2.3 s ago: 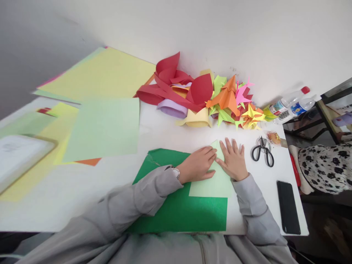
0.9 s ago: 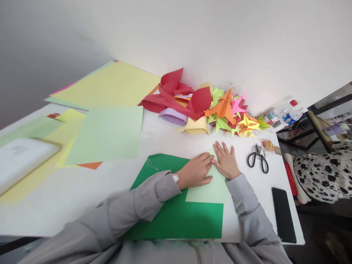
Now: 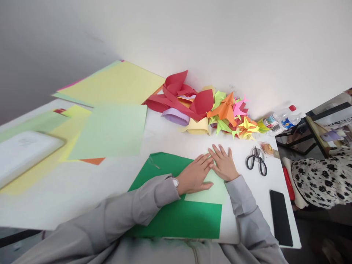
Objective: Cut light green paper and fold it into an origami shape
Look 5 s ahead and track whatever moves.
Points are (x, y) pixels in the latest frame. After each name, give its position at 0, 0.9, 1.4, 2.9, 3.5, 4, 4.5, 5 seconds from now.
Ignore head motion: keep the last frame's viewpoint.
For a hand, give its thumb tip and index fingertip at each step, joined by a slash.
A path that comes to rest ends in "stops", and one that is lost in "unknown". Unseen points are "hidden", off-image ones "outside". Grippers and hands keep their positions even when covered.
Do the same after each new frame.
left hand: (213, 184)/(215, 164) (212, 184)/(214, 163) (212, 185)/(212, 166) (207, 161)/(202, 156) (210, 164)/(207, 157) (214, 158)/(204, 162) (214, 160)/(203, 161) (215, 161)/(200, 158)

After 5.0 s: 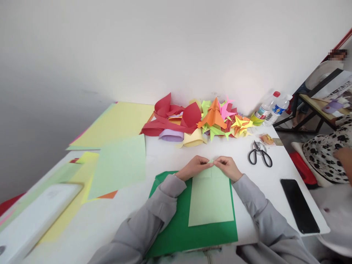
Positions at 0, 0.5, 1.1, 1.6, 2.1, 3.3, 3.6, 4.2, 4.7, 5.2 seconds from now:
left hand: (214, 165)/(201, 166) (214, 167)/(202, 169) (215, 166)/(202, 169) (213, 162)/(210, 167) (213, 162)/(211, 166) (212, 162)/(211, 166) (211, 160)/(210, 164) (210, 158)/(207, 162) (209, 157)/(205, 161) (213, 163)/(210, 167)
right hand: (213, 162)/(214, 166) (211, 163)/(212, 165) (212, 162)/(213, 165) (212, 162)/(214, 167) (211, 164)/(213, 168) (211, 165)/(216, 171) (211, 164)/(220, 171) (213, 164)/(224, 170) (215, 165)/(225, 170) (211, 167)/(218, 171)

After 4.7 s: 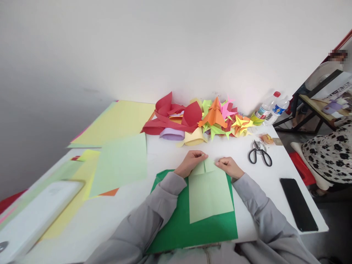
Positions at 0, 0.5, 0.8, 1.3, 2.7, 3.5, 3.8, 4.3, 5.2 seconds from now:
light green paper with folded pointed tip: (210, 188) (206, 194) (210, 197) (209, 195) (209, 187) (206, 192) (206, 193) (208, 192) (211, 188)
left hand: (209, 156)/(206, 160) (213, 162)/(210, 166) (214, 164)/(212, 168) (213, 162)/(208, 164) (208, 153)/(202, 158) (211, 157)/(204, 162) (213, 159)/(206, 164) (214, 160)/(209, 164) (211, 155)/(206, 162)
right hand: (216, 164)/(226, 169) (211, 165)/(218, 169) (211, 166)/(216, 171) (212, 165)/(222, 170) (216, 163)/(227, 169) (215, 166)/(225, 173) (213, 167)/(225, 170) (212, 164)/(214, 167) (215, 163)/(221, 168)

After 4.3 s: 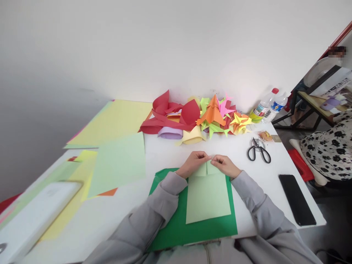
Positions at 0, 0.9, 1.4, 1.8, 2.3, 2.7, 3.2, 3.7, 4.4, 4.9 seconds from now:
light green paper with folded pointed tip: (207, 190) (210, 186) (210, 185) (210, 186) (209, 187) (206, 197) stops
left hand: (212, 158)/(208, 163) (209, 153)/(205, 160) (209, 153)/(206, 158) (207, 153)/(202, 158) (208, 155)/(205, 159) (214, 164)/(213, 169) (214, 163)/(211, 169) (214, 162)/(213, 166) stops
right hand: (211, 162)/(213, 165) (214, 161)/(219, 166) (214, 161)/(226, 165) (214, 161)/(226, 165) (218, 159)/(227, 168) (212, 162)/(215, 166) (215, 157)/(216, 163) (214, 160)/(215, 163) stops

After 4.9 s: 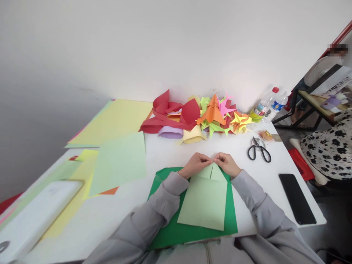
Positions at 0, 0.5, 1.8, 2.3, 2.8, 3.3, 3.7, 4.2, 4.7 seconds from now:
light green paper with folded pointed tip: (206, 196) (206, 194) (206, 182) (207, 182) (208, 184) (207, 193) stops
left hand: (213, 162)/(213, 165) (214, 163)/(212, 166) (208, 158)/(199, 161) (208, 157)/(197, 160) (208, 154)/(201, 161) (213, 162)/(212, 164) stops
right hand: (212, 160)/(214, 162) (212, 159)/(216, 162) (221, 151)/(222, 155) (221, 151)/(223, 154) (220, 152)/(222, 156) (214, 159)/(216, 162) (212, 160)/(214, 163) (214, 158)/(216, 161) (211, 161)/(213, 163)

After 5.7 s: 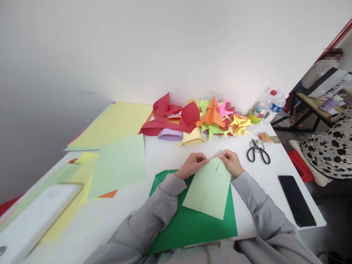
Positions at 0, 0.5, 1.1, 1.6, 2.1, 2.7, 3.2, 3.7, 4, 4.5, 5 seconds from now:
light green paper with folded pointed tip: (210, 187) (212, 185) (212, 184) (215, 178) (211, 187) (211, 189) (211, 188) (211, 190) (211, 187) (214, 179) (214, 167)
left hand: (211, 161)/(207, 164) (211, 160)/(202, 165) (212, 162)/(208, 166) (211, 161)/(207, 165) (212, 161)/(206, 166) (211, 156)/(202, 164) (208, 154)/(208, 160) (212, 161)/(212, 163) (210, 159)/(210, 160) (206, 153)/(204, 158) (206, 154)/(208, 155)
right hand: (218, 155)/(221, 159) (220, 155)/(222, 157) (220, 154)/(221, 156) (220, 155)/(224, 160) (214, 160)/(216, 165) (213, 162)/(214, 166) (214, 160)/(216, 166) (212, 162)/(212, 166) (214, 161)/(214, 165) (220, 155)/(223, 159) (226, 152)/(225, 151)

